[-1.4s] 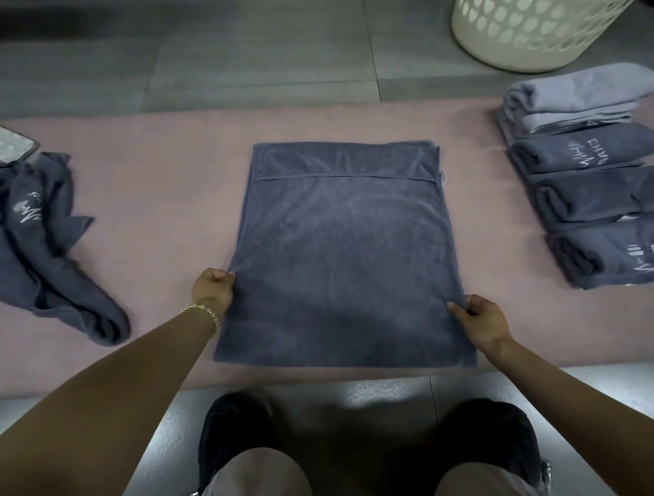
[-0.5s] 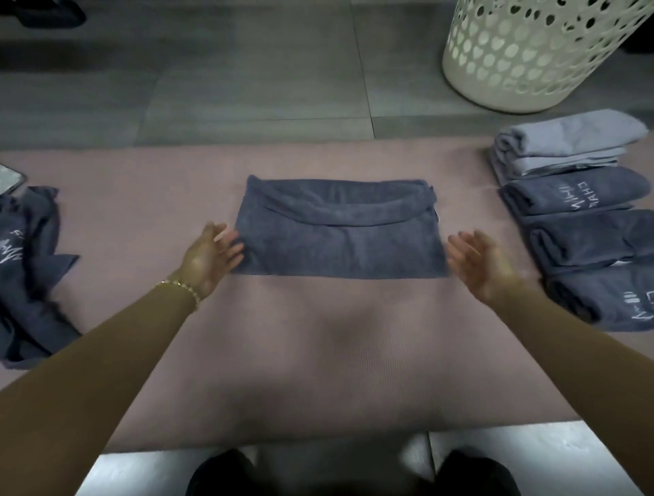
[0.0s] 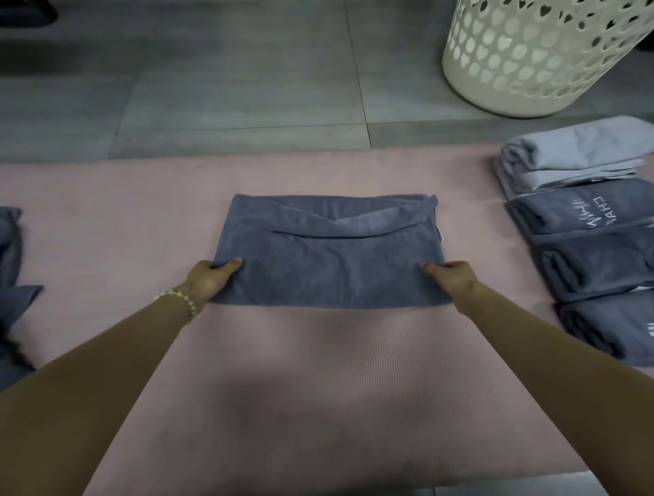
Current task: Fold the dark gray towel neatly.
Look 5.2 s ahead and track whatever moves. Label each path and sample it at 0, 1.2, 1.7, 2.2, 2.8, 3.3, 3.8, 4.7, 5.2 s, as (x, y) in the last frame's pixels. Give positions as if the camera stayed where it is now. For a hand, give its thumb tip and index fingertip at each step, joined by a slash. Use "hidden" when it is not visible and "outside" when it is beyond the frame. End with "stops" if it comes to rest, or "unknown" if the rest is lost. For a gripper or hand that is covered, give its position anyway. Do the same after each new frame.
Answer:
dark gray towel: (332, 253) (336, 344) (334, 340) (333, 338) (334, 340) (335, 338) (332, 341) (407, 339) (402, 343)
left hand: (244, 258)/(228, 270) (237, 302)/(220, 261) (228, 270)/(223, 276) (240, 297)/(236, 307) (226, 333)/(228, 340) (217, 293)/(224, 297) (261, 344)/(270, 311) (406, 345)/(395, 302) (402, 300)/(387, 284)
right hand: (420, 259)/(435, 266) (430, 307)/(443, 285) (449, 270)/(457, 275) (431, 298)/(439, 301) (451, 344)/(460, 365) (457, 310)/(456, 319) (376, 346)/(370, 317) (449, 340)/(464, 338) (443, 371)/(441, 361)

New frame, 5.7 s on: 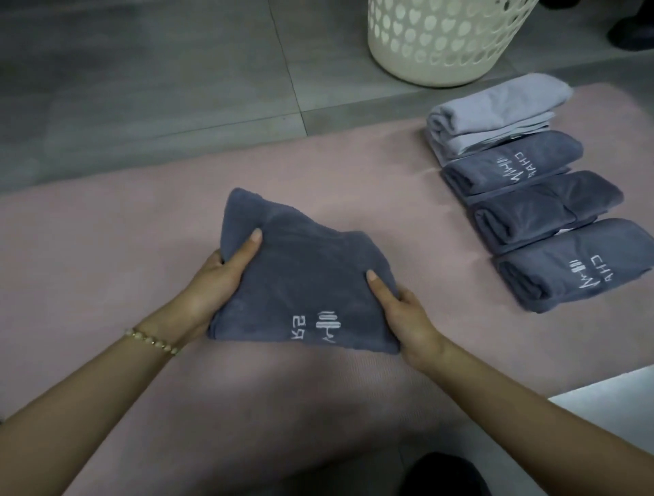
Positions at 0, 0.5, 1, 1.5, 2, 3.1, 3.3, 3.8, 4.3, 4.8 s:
dark gray towel: (302, 281) (299, 302) (295, 304) (300, 302) (303, 296) (291, 324) (292, 318) (293, 319) (304, 289) (493, 172)
left hand: (263, 229)/(277, 241) (259, 345)/(243, 352) (238, 329)/(247, 335) (257, 268)/(253, 272) (260, 262)/(245, 249) (258, 281)/(263, 286) (262, 292)/(258, 291) (224, 290)/(209, 307) (303, 265)/(306, 265) (416, 173)/(411, 179)
right hand: (366, 274)/(352, 281) (365, 308)/(380, 314) (379, 308)/(387, 330) (361, 256)/(371, 267) (373, 258)/(385, 251) (340, 302)/(341, 299) (336, 293)/(340, 287) (300, 305)/(310, 287) (325, 278)/(324, 289) (468, 197)/(450, 198)

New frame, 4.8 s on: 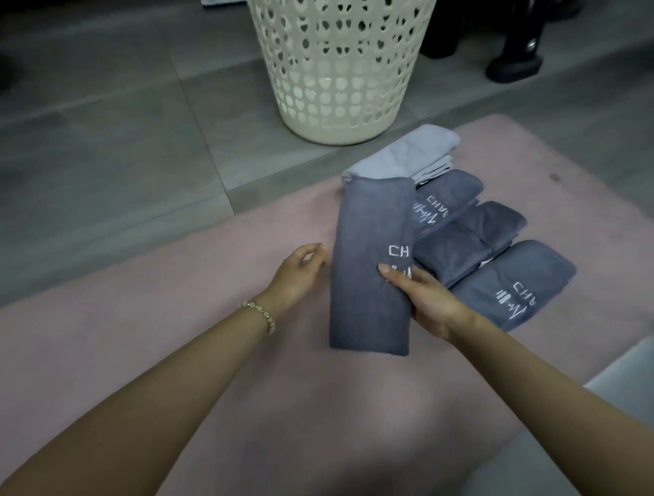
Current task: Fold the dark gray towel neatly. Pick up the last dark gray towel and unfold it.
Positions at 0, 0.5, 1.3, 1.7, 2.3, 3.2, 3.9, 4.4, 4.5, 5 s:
dark gray towel: (372, 266) (437, 201) (441, 194) stops
dark gray towel: outside outside outside outside outside hidden hidden hidden hidden (54, 466)
left hand: (330, 247)/(331, 249) (341, 296)/(317, 265) (300, 314)/(283, 290) outside outside unknown
right hand: (380, 265)/(369, 264) (436, 203)/(433, 203) (394, 229)/(418, 206) (80, 392)/(75, 339) outside unknown

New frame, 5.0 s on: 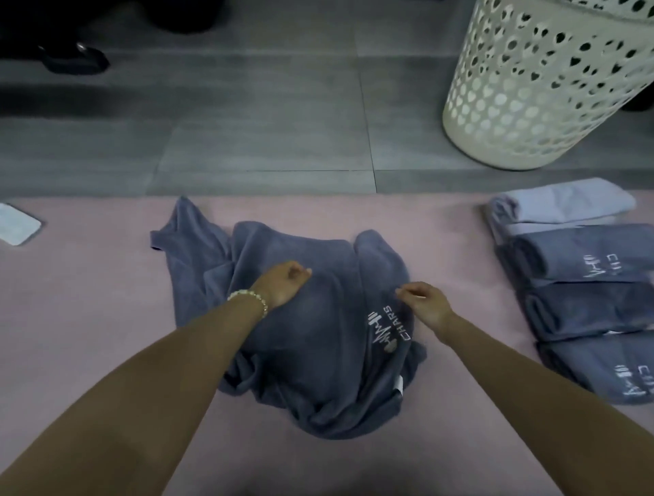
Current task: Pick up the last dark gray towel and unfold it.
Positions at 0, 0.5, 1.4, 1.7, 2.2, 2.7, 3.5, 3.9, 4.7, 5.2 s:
dark gray towel: (301, 322) (327, 318) (453, 319) (446, 349) (389, 314) (288, 340) (254, 338) (258, 340) (264, 337) (281, 337)
left hand: (281, 275)/(279, 284) (373, 252)/(356, 237) (491, 200)/(485, 218) (483, 273)/(466, 258) (440, 307)/(428, 298) (212, 297)/(200, 310) (224, 280)/(224, 290) (247, 303)/(237, 288) (254, 294)/(260, 300) (275, 294)/(287, 296)
right hand: (396, 292)/(398, 293) (391, 304)/(390, 288) (529, 360)/(500, 362) (541, 368)/(549, 367) (539, 371)/(534, 374) (283, 298)/(293, 309) (263, 327)/(260, 312) (276, 312)/(278, 316) (265, 278)/(266, 282) (283, 291)/(277, 298)

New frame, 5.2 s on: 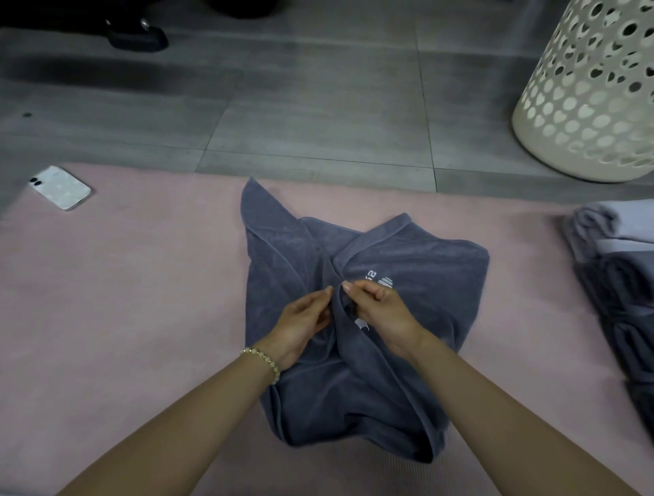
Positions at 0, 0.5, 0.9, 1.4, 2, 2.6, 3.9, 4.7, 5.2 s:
dark gray towel: (349, 337) (355, 338) (357, 337) (349, 334) (364, 361) (365, 358) (360, 364) (355, 364) (359, 368)
left hand: (332, 288)/(343, 292) (337, 257)/(351, 273) (349, 262)/(352, 277) (261, 216)/(292, 240) (380, 318)/(358, 328) (314, 296)/(326, 305) (316, 286)/(317, 299) (345, 231)/(341, 219) (354, 263)/(365, 281)
right hand: (343, 285)/(336, 292) (340, 274)/(345, 269) (354, 233)/(328, 248) (360, 309)/(383, 327) (378, 321)/(396, 336) (445, 344)/(442, 356) (399, 331)/(410, 333) (380, 272)/(357, 273) (359, 286)/(347, 294)

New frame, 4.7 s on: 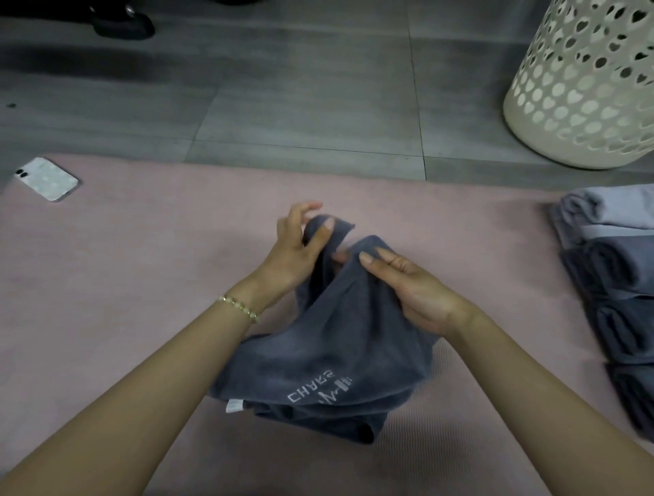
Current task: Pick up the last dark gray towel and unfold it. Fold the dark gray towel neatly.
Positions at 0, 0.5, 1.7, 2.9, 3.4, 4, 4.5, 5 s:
dark gray towel: (335, 348) (341, 352) (343, 346) (339, 351) (336, 349) (351, 351) stops
left hand: (326, 218)/(323, 205) (336, 250)/(349, 267) (349, 231)/(378, 251) (334, 304)/(325, 314) (306, 308)/(301, 323) (343, 259)/(359, 270) (333, 267)/(342, 266) (345, 250)/(355, 276)
right hand: (359, 257)/(337, 258) (341, 272)/(329, 280) (362, 250)/(353, 235) (357, 263)/(356, 265) (394, 274)/(394, 284) (351, 278)/(352, 264) (371, 273)/(373, 269) (354, 257)/(352, 261)

